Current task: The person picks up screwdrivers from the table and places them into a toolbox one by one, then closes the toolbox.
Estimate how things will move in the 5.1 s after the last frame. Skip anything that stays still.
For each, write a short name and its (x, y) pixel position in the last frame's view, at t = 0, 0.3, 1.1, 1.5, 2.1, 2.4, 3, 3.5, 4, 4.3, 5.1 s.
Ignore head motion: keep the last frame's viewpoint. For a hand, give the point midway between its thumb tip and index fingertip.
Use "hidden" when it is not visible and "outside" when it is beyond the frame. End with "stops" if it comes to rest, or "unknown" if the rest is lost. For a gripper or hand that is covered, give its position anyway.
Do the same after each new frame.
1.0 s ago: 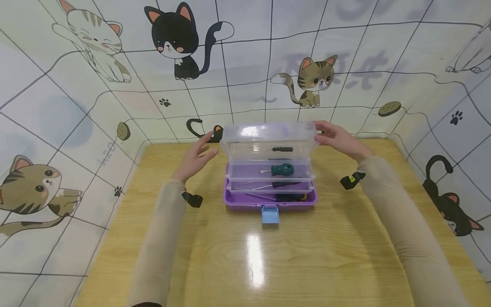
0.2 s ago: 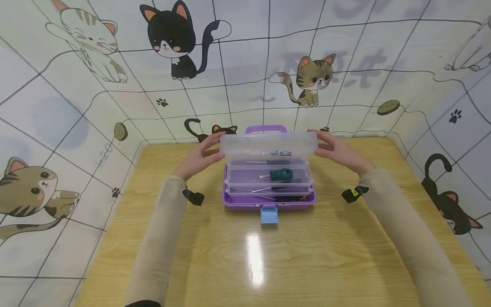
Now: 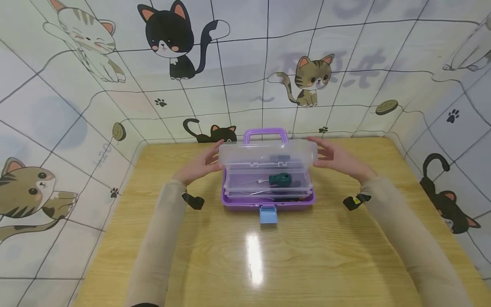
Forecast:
left hand: (228, 152) (228, 159) (227, 175) (227, 180) (228, 178) (231, 174) (235, 163) stops
right hand: (313, 150) (314, 157) (314, 174) (313, 179) (313, 180) (313, 179) (316, 204) (288, 217) (276, 214) (276, 215) (275, 206)

